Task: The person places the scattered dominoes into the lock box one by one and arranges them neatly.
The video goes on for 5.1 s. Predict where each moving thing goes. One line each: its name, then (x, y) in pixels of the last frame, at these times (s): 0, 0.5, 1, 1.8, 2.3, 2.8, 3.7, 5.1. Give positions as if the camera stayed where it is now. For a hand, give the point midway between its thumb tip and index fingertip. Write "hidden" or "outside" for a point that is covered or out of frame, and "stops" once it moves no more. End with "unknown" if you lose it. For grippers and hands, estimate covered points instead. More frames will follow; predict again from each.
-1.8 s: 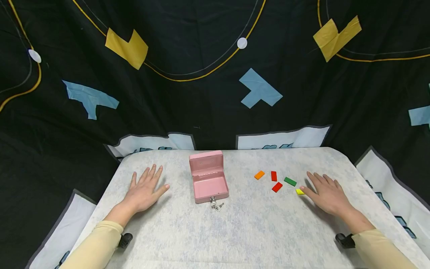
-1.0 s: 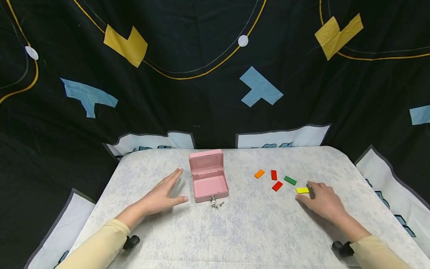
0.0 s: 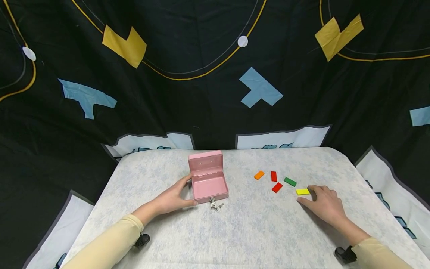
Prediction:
yellow domino: (302, 192) (303, 192) (302, 192) (302, 191) (302, 191) (301, 191) (301, 191) (256, 171)
right hand: (297, 193) (298, 194) (297, 194) (297, 193) (298, 193) (298, 192) (297, 192) (252, 171)

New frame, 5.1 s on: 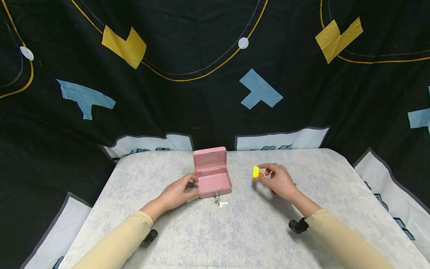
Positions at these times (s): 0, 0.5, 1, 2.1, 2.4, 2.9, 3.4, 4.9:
yellow domino: (256, 172) (232, 172) (215, 174) (201, 183) stops
right hand: (252, 172) (228, 172) (213, 173) (198, 182) (197, 184) (197, 185) (197, 184) (215, 175)

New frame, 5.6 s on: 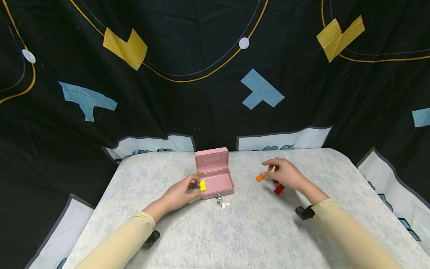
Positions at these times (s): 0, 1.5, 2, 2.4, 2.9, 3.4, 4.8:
right hand: (257, 169) (287, 181) stops

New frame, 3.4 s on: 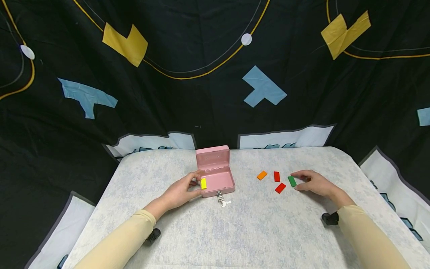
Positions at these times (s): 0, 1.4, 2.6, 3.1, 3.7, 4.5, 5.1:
green domino: (292, 182) (292, 181) (292, 181) (293, 182) (287, 175) (270, 175) (254, 177)
right hand: (286, 180) (286, 180) (287, 180) (287, 181) (283, 175) (265, 176) (250, 177)

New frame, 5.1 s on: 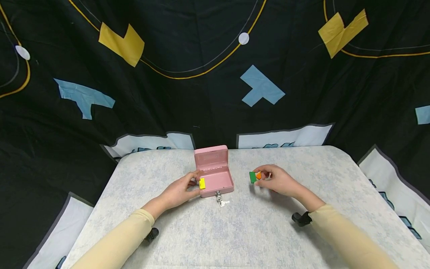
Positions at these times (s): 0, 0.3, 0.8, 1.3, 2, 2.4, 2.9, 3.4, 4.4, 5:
green domino: (253, 177) (246, 178) (238, 177) (230, 177) (217, 177) (213, 176) (209, 177) (207, 179) stops
right hand: (249, 177) (242, 178) (234, 178) (226, 178) (214, 175) (209, 176) (205, 176) (204, 177) (204, 181) (204, 181)

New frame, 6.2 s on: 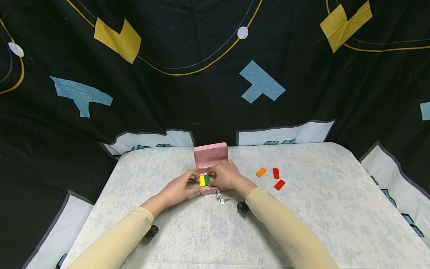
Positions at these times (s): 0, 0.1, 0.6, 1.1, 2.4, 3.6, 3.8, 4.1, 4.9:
right hand: (203, 179) (203, 179) (203, 179) (203, 179) (245, 171) (273, 172) stops

